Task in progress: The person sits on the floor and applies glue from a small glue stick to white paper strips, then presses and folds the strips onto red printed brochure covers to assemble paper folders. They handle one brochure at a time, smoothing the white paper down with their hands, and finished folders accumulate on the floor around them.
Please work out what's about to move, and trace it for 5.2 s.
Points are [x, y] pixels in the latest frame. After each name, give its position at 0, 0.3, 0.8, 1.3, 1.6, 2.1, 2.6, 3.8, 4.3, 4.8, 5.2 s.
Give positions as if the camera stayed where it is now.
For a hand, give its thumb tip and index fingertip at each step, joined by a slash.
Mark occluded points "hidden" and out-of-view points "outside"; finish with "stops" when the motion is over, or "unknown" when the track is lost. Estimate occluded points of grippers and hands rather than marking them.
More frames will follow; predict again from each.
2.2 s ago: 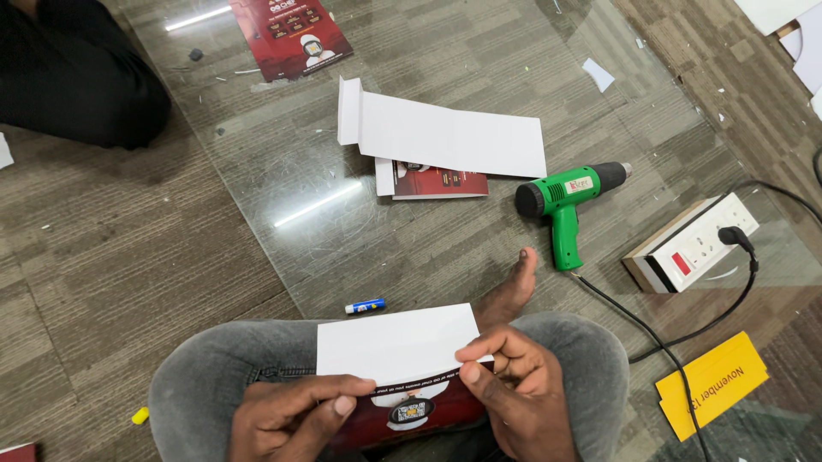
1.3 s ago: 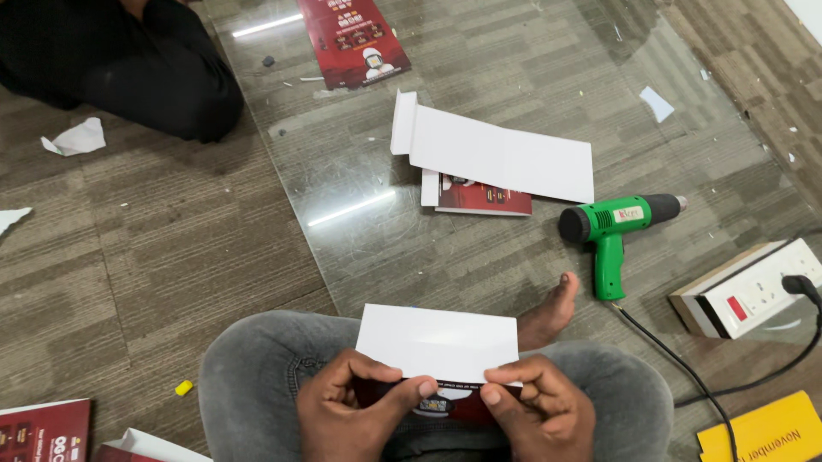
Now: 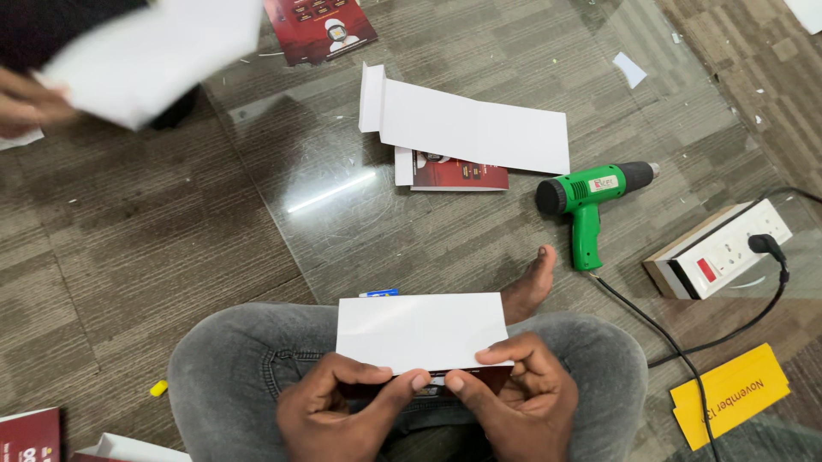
red printed folded card: [421, 344] [437, 341] [425, 363] [427, 350] [428, 340] [430, 342] [427, 347] [423, 347] [402, 372] [395, 382] [395, 401]
left hand: [413, 378]/[389, 379] [418, 382]/[401, 358] [370, 397]/[388, 378] [403, 378]/[387, 373] [403, 369]/[390, 360] [392, 367]/[377, 307] [365, 370]/[382, 354] [370, 385]/[371, 371] [390, 441]/[361, 303] [367, 397]/[371, 367] [378, 397]/[377, 361]
right hand: [460, 375]/[483, 361] [467, 365]/[494, 348] [464, 372]/[485, 350] [457, 374]/[482, 361] [458, 369]/[481, 354] [464, 361]/[487, 343] [457, 359]/[476, 341] [452, 359]/[472, 339] [435, 384]/[455, 361] [445, 369]/[460, 318] [442, 383]/[436, 355]

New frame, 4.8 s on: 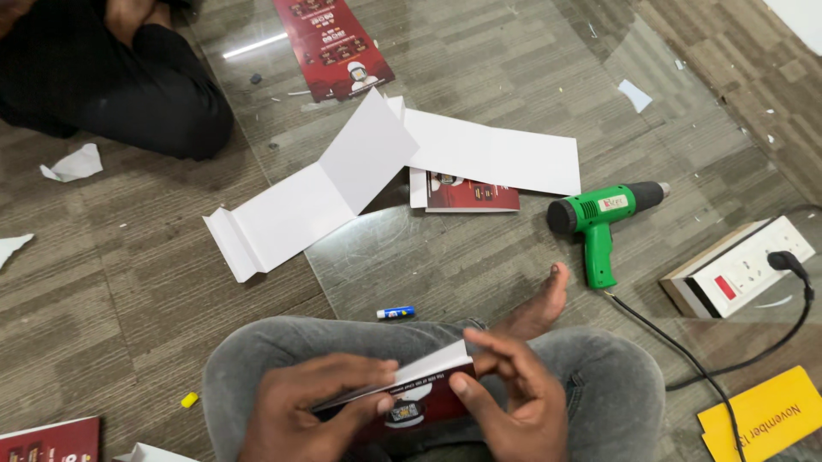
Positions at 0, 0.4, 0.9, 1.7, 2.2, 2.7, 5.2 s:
red printed folded card: [411, 391] [411, 410] [427, 426] [415, 424] [419, 426] [311, 441] [119, 359]
red printed card with white back: [321, 193] [321, 193] [321, 193] [321, 193] [321, 193] [321, 193] [216, 322]
white creased card strip: [324, 190] [324, 190] [324, 190] [324, 190] [324, 190] [324, 190] [239, 234]
left hand: [384, 405]/[388, 376] [394, 405]/[394, 372] [410, 431]/[405, 396] [386, 435]/[380, 366] [367, 417]/[377, 386] [354, 431]/[377, 378] [198, 345]/[188, 319]
right hand: [459, 381]/[473, 331] [456, 393]/[450, 367] [437, 419]/[449, 413] [466, 387]/[459, 387] [482, 394]/[473, 369] [422, 327]/[421, 305] outside

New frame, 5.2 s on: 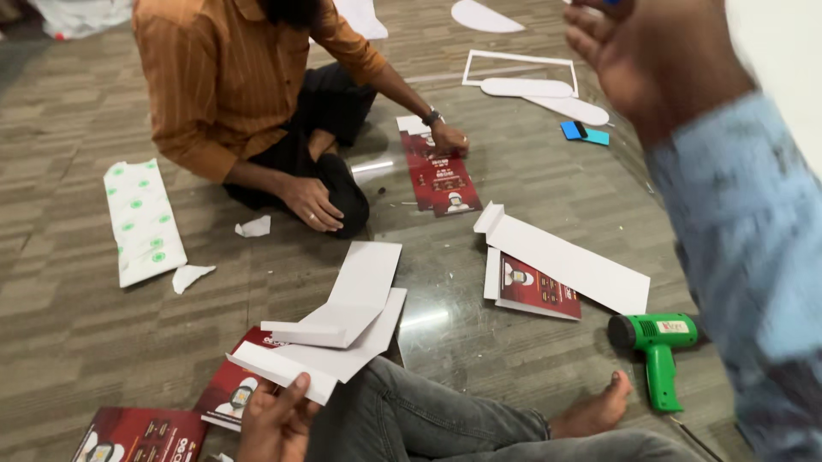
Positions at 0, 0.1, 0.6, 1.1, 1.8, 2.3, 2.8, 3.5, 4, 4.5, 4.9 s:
red printed card with white back: [331, 357] [338, 363] [482, 446] [495, 427] [376, 350] [304, 410] [229, 446] [261, 447] [276, 442] stops
blue glue stick: hidden [607, 36] outside outside [580, 379] [568, 400] [490, 428] outside [392, 456] [408, 453] [397, 457]
left hand: [304, 379]/[299, 356] [327, 394]/[322, 366] outside outside [341, 399]/[320, 333] [419, 430]/[418, 407] [389, 454]/[386, 413] outside/[387, 406] outside/[388, 411] stops
right hand: outside [601, 37]/[576, 48] outside outside [610, 386]/[556, 365] [629, 392]/[588, 371] [500, 438]/[479, 416] outside outside/[397, 452] outside/[409, 449] outside/[401, 454]

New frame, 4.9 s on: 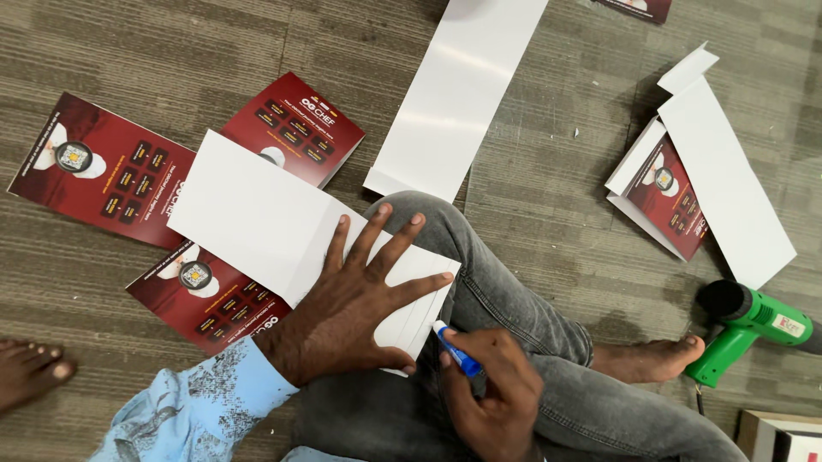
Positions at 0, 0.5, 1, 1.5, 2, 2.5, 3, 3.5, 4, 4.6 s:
blue glue stick: [456, 348] [454, 336] [440, 356] [446, 336] [439, 355] [472, 292] [475, 295] [476, 292] [452, 342] [431, 390]
right hand: [446, 356]/[452, 334] [440, 339]/[451, 313] [430, 353]/[441, 331] [432, 347]/[442, 322] [433, 349]/[438, 320] [458, 305]/[467, 281] [465, 295]/[475, 273] [465, 290]/[473, 270] [443, 337]/[451, 316] [429, 382]/[431, 364]

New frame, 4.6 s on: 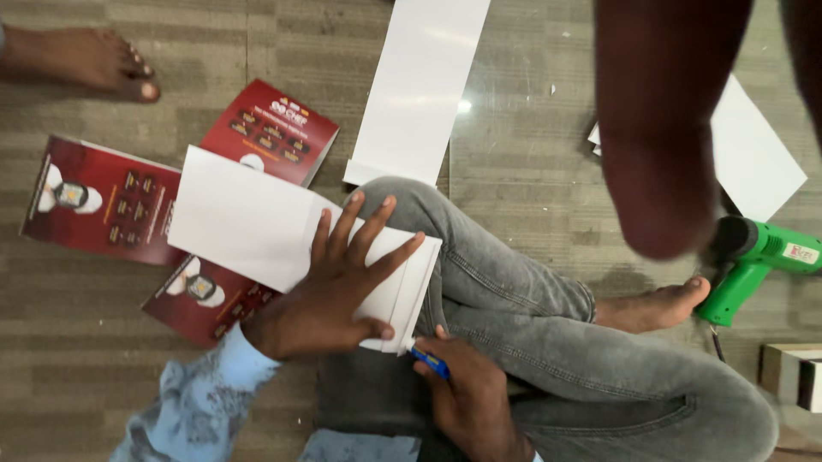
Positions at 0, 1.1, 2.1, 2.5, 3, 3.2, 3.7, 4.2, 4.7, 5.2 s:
red printed card with white back: [301, 240] [302, 240] [300, 242] [301, 242] [298, 244] [276, 236] [350, 362] [416, 252] [516, 314] [533, 333]
blue glue stick: [428, 359] [419, 369] [442, 302] [453, 271] [513, 328] [613, 284] [567, 194] [555, 193] stops
left hand: [397, 343]/[420, 240] [397, 335]/[420, 239] [395, 338]/[421, 243] [394, 340]/[420, 247] [396, 335]/[421, 232] [410, 330]/[443, 241] [337, 330]/[356, 286] [346, 59]/[345, 61] [492, 273]/[483, 227] [493, 304]/[491, 257]
right hand: [427, 352]/[424, 335] [413, 367]/[411, 345] [430, 317]/[435, 295] [444, 284]/[448, 263] [498, 329]/[507, 310] [591, 287]/[608, 259] [549, 167]/[586, 134] [521, 322]/[581, 299] [552, 356]/[595, 317] [568, 343]/[627, 300]

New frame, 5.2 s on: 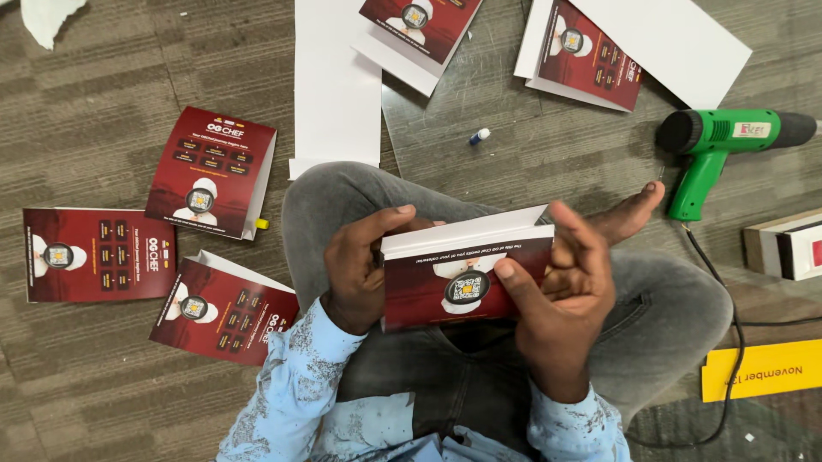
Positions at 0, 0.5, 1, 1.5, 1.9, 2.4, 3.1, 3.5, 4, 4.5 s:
red printed card with white back: [465, 269] [481, 260] [467, 263] [466, 274] [467, 281] [476, 280] [482, 273] [483, 270] [485, 272] [486, 287]
left hand: [422, 252]/[402, 210] [387, 263]/[385, 201] [416, 274]/[423, 256] [412, 282]/[418, 271] [418, 285]/[421, 273] [426, 282]/[434, 272] [431, 273]/[441, 243] [467, 282]/[446, 218] [465, 312]/[444, 257] [462, 336]/[438, 292]
right hand: [504, 271]/[551, 219] [520, 262]/[558, 216] [510, 275]/[540, 238] [534, 285]/[539, 266] [543, 292]/[545, 271] [551, 287]/[556, 274] [553, 288]/[565, 272] [549, 296]/[560, 281] [551, 321]/[580, 291] [522, 328]/[596, 258]

